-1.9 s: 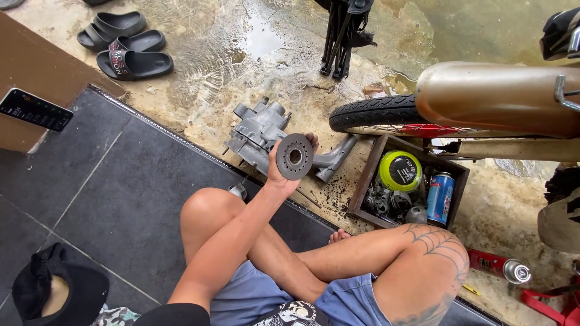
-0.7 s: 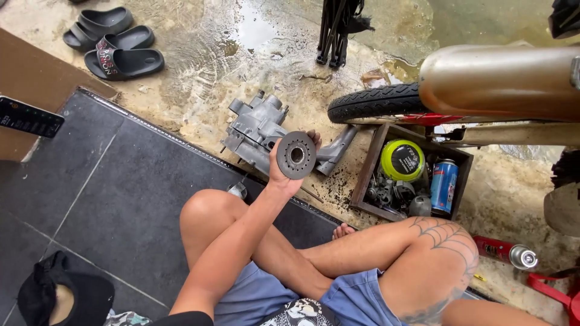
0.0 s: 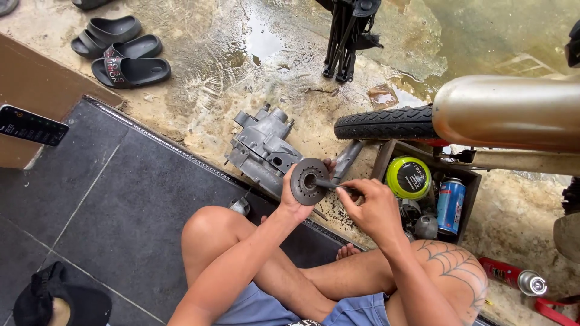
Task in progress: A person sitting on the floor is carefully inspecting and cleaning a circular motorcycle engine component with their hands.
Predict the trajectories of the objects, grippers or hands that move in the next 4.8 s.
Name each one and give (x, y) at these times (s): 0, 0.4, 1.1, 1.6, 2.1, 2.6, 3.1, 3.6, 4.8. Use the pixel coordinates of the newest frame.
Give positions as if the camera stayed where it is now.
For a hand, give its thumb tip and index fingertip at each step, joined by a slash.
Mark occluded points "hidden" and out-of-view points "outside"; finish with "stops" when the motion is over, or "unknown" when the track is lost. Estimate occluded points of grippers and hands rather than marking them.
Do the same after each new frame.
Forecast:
small dark cleaning brush: (339, 187) (348, 183) (352, 184) (345, 198) (353, 193) (339, 204) (352, 184) (347, 196) (339, 204)
right hand: (342, 190)/(344, 189) (345, 190)/(348, 189) (349, 189)/(349, 189) (344, 196)/(343, 195) (349, 197)/(348, 196) (341, 203)/(341, 202) (351, 192)/(351, 189) (347, 199)/(347, 198) (343, 204)/(339, 206)

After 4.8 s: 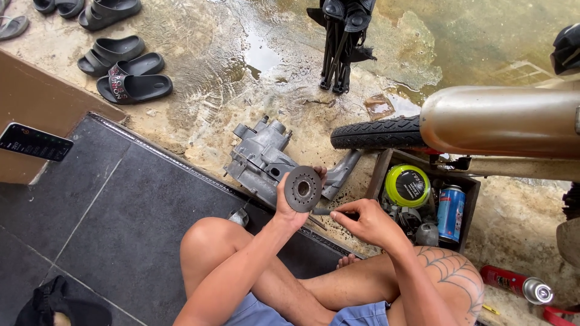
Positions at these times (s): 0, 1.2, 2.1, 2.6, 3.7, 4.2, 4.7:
round perforated metal pulley disc: (303, 188) (310, 188) (318, 195) (323, 203) stops
small dark cleaning brush: (333, 213) (337, 207) (351, 187) (349, 191) (352, 186) (343, 200) (348, 196)
left hand: (291, 170)/(308, 166) (291, 165)/(316, 170) (305, 176)/(314, 188) (313, 186)/(320, 191) stops
right hand: (337, 213)/(334, 214) (339, 204)/(338, 217) (346, 186)/(353, 197) (345, 187)/(349, 207) (345, 186)/(350, 203) (331, 198)/(339, 214) (335, 193)/(343, 202)

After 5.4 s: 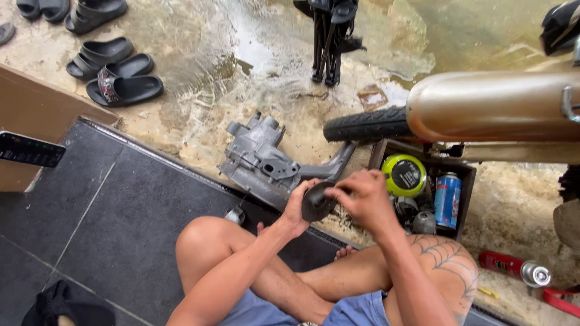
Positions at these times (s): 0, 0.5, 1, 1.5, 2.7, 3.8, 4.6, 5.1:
small dark cleaning brush: (343, 189) (353, 180) (344, 189) (337, 199) (336, 200) (342, 192) (345, 190) (335, 198)
right hand: (328, 187)/(337, 190) (337, 177)/(345, 182) (329, 187)/(337, 189) (322, 195)/(330, 197) (322, 194)/(330, 197) (323, 191)/(332, 194) (326, 188)/(334, 193) (319, 193)/(329, 196)

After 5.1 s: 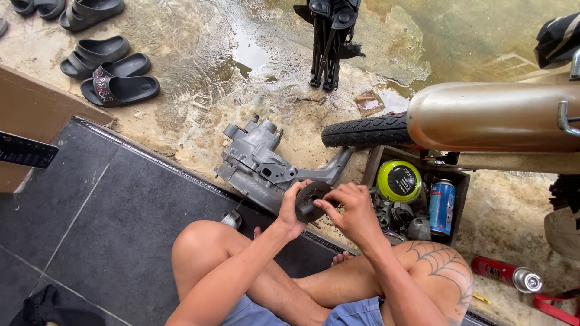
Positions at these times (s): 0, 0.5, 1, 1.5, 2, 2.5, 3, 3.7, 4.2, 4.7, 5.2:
small dark cleaning brush: (333, 204) (343, 190) (349, 186) (343, 194) (334, 206) (334, 201) (343, 191) (338, 196) (339, 194) (352, 184) (350, 183)
right hand: (318, 198)/(327, 201) (326, 188)/(335, 193) (332, 182)/(340, 189) (325, 190)/(332, 194) (319, 197)/(325, 201) (321, 194)/(327, 199) (327, 188)/(333, 192) (322, 192)/(330, 195) (322, 193)/(329, 194) (337, 180)/(344, 184) (335, 181)/(342, 186)

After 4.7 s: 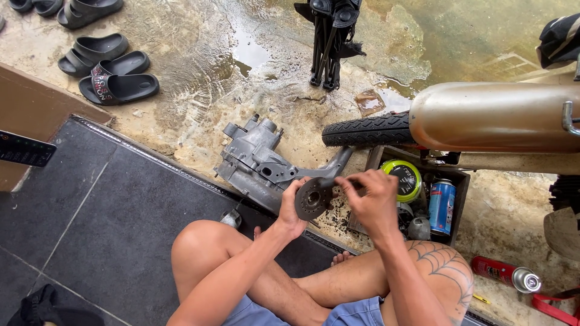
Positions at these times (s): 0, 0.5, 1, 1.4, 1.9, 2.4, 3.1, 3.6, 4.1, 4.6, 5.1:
small dark cleaning brush: (352, 183) (350, 182) (341, 193) (348, 185) (347, 188) (344, 192) (322, 200) (326, 191) (334, 184) (338, 182) (329, 187)
left hand: (306, 184)/(310, 188) (305, 187)/(305, 189) (304, 184)/(305, 187) (305, 185)/(303, 190) (305, 184)/(302, 189) (305, 183)/(305, 188) (299, 182)/(297, 187) (300, 183)/(300, 187) (301, 183)/(303, 185) (303, 183)/(305, 186) (298, 183)/(300, 187)
right hand: (337, 179)/(344, 183) (335, 180)/(342, 185) (322, 190)/(330, 195) (332, 183)/(339, 190) (329, 185)/(338, 191) (326, 188)/(335, 196) (319, 195)/(326, 210) (324, 191)/(331, 209) (332, 183)/(337, 202) (336, 181)/(339, 201) (327, 187)/(330, 205)

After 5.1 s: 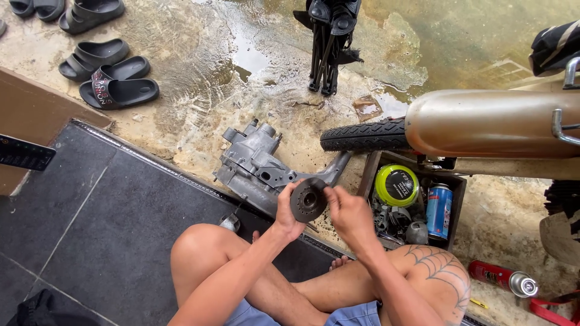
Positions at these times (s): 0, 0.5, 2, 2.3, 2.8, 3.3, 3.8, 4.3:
small dark cleaning brush: (328, 190) (314, 203) (324, 191) (310, 208) (321, 198) (328, 191) (315, 206) (311, 215)
right hand: (326, 189)/(329, 208) (313, 200)/(318, 215) (322, 192)/(325, 208) (312, 203)/(319, 219) (318, 198)/(326, 216) (324, 194)/(330, 214) (314, 205)/(321, 224) (311, 211)/(320, 229)

